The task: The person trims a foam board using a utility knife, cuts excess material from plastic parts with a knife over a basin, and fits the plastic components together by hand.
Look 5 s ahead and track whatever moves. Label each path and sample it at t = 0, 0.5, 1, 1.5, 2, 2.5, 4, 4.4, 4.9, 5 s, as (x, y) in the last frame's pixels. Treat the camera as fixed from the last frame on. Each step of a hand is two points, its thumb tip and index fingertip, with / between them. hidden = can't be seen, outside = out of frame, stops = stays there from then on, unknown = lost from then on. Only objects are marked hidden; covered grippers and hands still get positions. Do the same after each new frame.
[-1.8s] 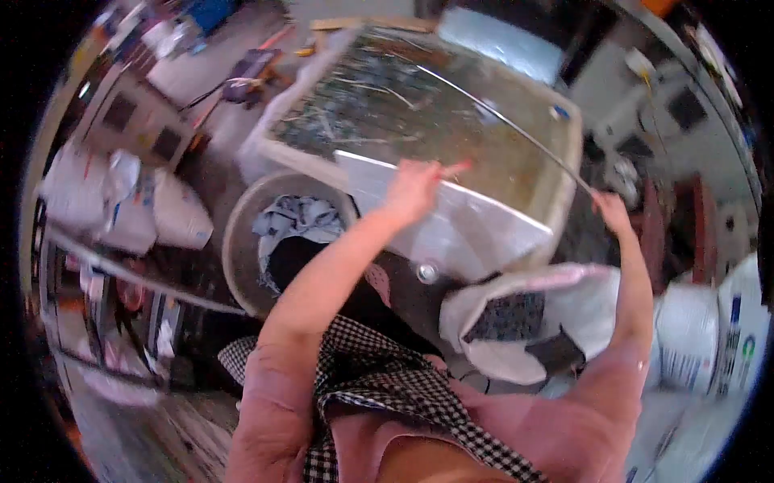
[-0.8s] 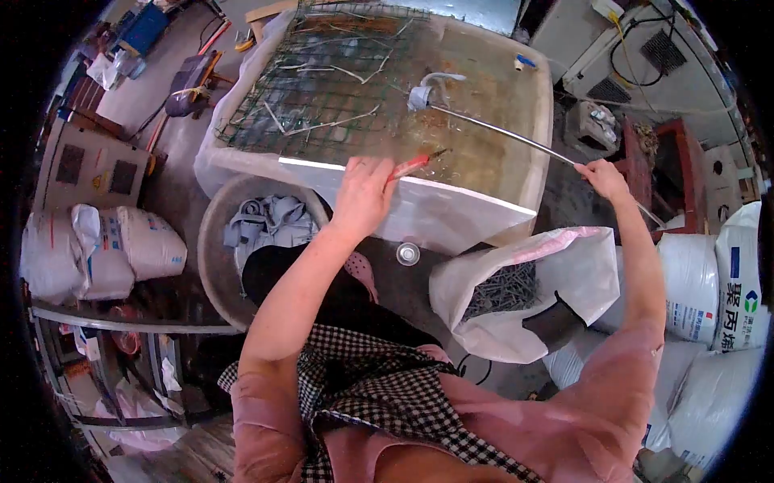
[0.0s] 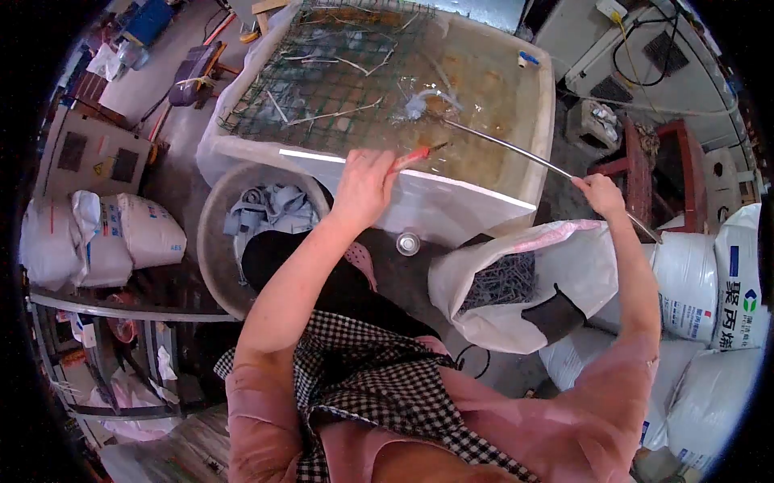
white foam board: (418, 200) (418, 200) (412, 191) (410, 197) (408, 195) (408, 202) (403, 185) (406, 181) stops
red utility knife: (412, 156) (412, 154) (413, 155) (412, 159) (410, 160) (409, 171) (410, 129) (412, 138) stops
long metal rod: (550, 167) (481, 129) (447, 121) (465, 117) (425, 109) (479, 128) (540, 115) (523, 110) (473, 99) (458, 97)
left hand: (394, 172)/(391, 161) (388, 169)/(387, 159) (388, 170)/(385, 156) (387, 174)/(385, 159) (384, 175)/(383, 161) (382, 185)/(381, 169) (390, 146)/(386, 139) stops
right hand: (575, 180)/(586, 187) (516, 144)/(528, 150) (480, 123)/(490, 129) (505, 138)/(515, 150) (453, 121)/(460, 129) (524, 138)/(534, 145) (579, 143)/(589, 162) (561, 130)/(571, 147) (513, 125)/(523, 138) (491, 117)/(502, 133)

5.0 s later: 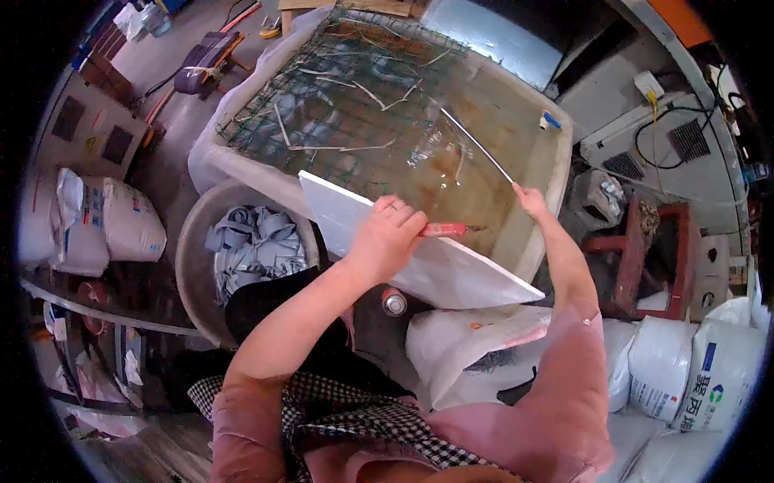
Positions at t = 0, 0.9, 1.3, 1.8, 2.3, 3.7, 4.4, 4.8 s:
white foam board: (421, 254) (417, 245) (416, 241) (424, 237) (366, 297) (383, 259) stops
red utility knife: (445, 229) (445, 218) (447, 211) (451, 211) hidden (184, 256) (189, 241) (191, 232)
long metal rod: (480, 147) (545, 198) (516, 196) (450, 180) (385, 147) stops
left hand: (414, 235)/(420, 223) (421, 229)/(423, 218) (424, 224)/(421, 216) (424, 219)/(421, 213) outside (220, 310)/(217, 304) (236, 266)/(213, 273) (229, 250)/(218, 254)
right hand: (514, 184)/(520, 201) (582, 228)/(592, 240) (601, 273)/(606, 290) (534, 247)/(538, 238) outside (171, 246)/(178, 250) (180, 226)/(186, 223) (184, 221)/(190, 215)

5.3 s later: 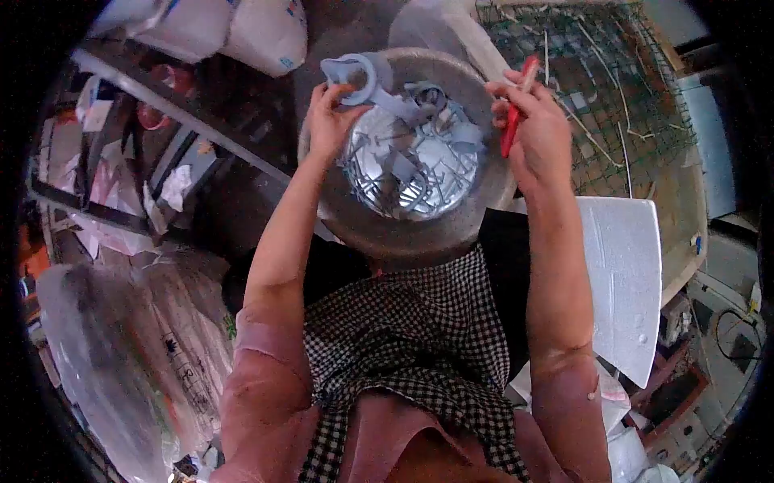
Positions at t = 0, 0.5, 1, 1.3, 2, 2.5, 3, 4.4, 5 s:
red utility knife: (518, 106) (471, 110) (469, 77) (458, 69) (472, 90) (482, 106) (540, 100) (460, 84) (353, 152)
gray plastic pitcher top with handle: (353, 78) (337, 133) (289, 144) (260, 207) hidden hidden hidden hidden hidden
gray plastic pitcher top with handle: hidden hidden hidden hidden hidden hidden (411, 104) (287, 213) (341, 216)
left hand: (367, 107)/(352, 90) (318, 153)/(329, 134) (281, 196)/(277, 171) (256, 247)/(251, 245) unknown
right hand: (514, 85)/(506, 75) (449, 98)/(443, 95) (444, 86)/(433, 88) (431, 89)/(425, 91) (439, 87)/(444, 55) (484, 78)/(457, 96) (546, 74)/(529, 70) (433, 95)/(432, 101) (346, 210)/(351, 143)

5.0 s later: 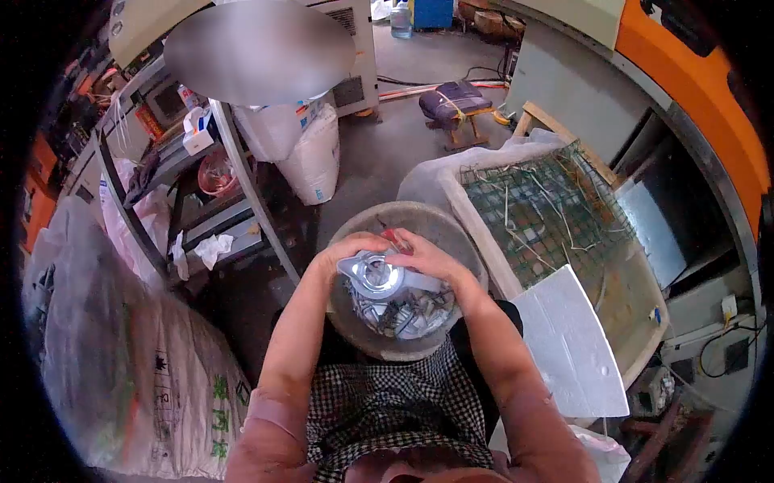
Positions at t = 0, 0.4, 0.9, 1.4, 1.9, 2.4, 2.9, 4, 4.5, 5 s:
red utility knife: (393, 237) (435, 213) (433, 201) (439, 207) (411, 222) (393, 261) hidden hidden hidden (441, 220)
gray plastic pitcher top with handle: (377, 274) (403, 206) (404, 209) (407, 213) (378, 210) (399, 220) (409, 229) (399, 228) (129, 184) hidden
left hand: (381, 242)/(390, 248) (366, 219)/(378, 215) (396, 232)/(382, 210) (395, 231)/(371, 201) (342, 216)/(367, 214) (362, 224)/(380, 221) (373, 231)/(384, 226) (376, 227)/(378, 219) (134, 222)/(136, 215) unknown
right hand: (388, 261)/(388, 237) (425, 207)/(422, 203) (410, 216)/(419, 198) (417, 208)/(426, 202) (412, 222)/(409, 219) (405, 249)/(401, 235) (403, 252)/(399, 234) (436, 243)/(440, 251) (459, 245)/(467, 248) (434, 222)/(441, 223)

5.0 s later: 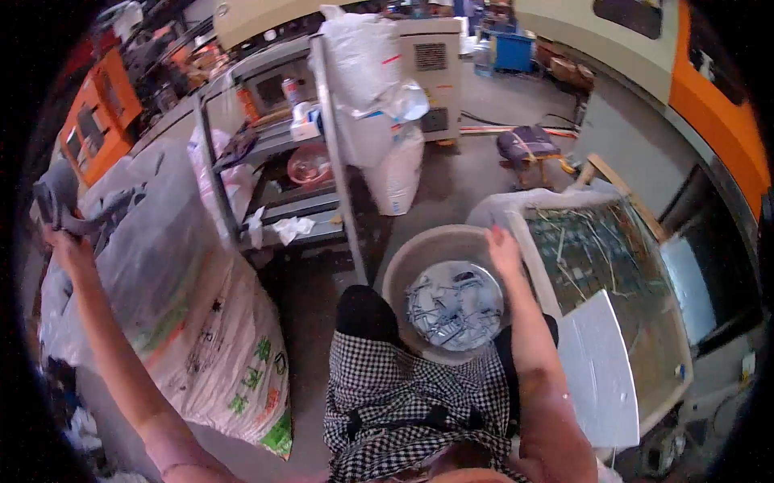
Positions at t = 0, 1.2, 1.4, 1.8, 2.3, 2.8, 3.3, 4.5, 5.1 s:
red utility knife: (495, 232) hidden hidden (540, 261) (544, 268) (527, 281) (525, 276) hidden (512, 285)
gray plastic pitcher top with handle: (60, 199) (386, 201) (139, 130) hidden hidden hidden hidden hidden hidden
gray plastic pitcher top with handle: hidden hidden hidden (452, 302) (452, 302) (454, 301) (482, 272) (489, 310) (487, 308)
left hand: (63, 216)/(60, 205) (355, 218)/(340, 197) (210, 175)/(199, 164) (354, 199)/(349, 184) (495, 305)/(472, 293) (481, 307)/(474, 308) (468, 280)/(477, 258) (462, 316)/(482, 294) (457, 319)/(486, 298)
right hand: (489, 232)/(494, 235) (461, 256)/(462, 251) (502, 252)/(501, 250) (543, 243)/(542, 247) (551, 255)/(549, 256) (537, 269)/(533, 269) (525, 260)/(524, 263) (532, 257)/(524, 255) (521, 257)/(515, 257)

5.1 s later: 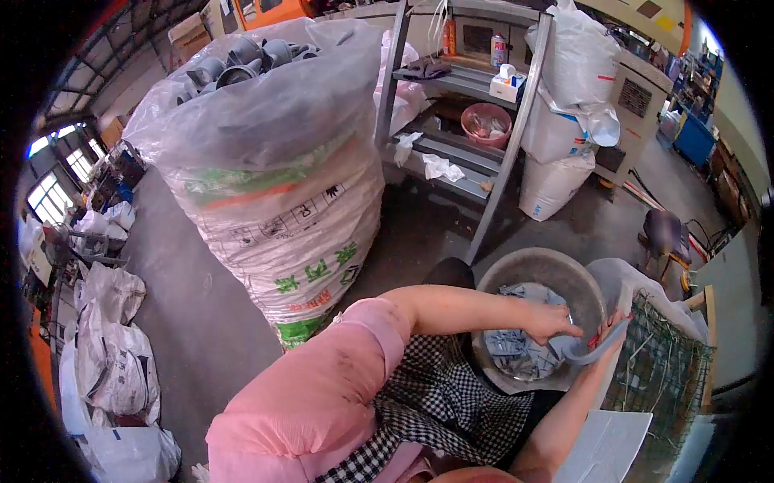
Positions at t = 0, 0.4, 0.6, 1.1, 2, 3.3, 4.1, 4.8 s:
red utility knife: (599, 336) hidden hidden hidden (622, 336) (604, 299) (610, 316) (606, 307)
gray plastic pitcher top with handle: (571, 345) (568, 340) (567, 339) (551, 316) hidden hidden hidden hidden
gray plastic pitcher top with handle: hidden hidden hidden hidden (548, 305) (581, 281) (585, 267) (588, 253)
left hand: (543, 342)/(580, 336) (539, 340)/(573, 325) (538, 339)/(569, 325) (536, 310)/(556, 290) (555, 298)/(549, 283) (591, 288)/(601, 275) (578, 263)/(582, 261) (585, 251)/(588, 252)
right hand: (621, 312)/(615, 309) (627, 316)/(629, 319) (625, 312)/(631, 314) (621, 315)/(621, 313) (632, 321)/(630, 320) (583, 302)/(601, 291) (629, 303)/(610, 299) (618, 295)/(606, 294)

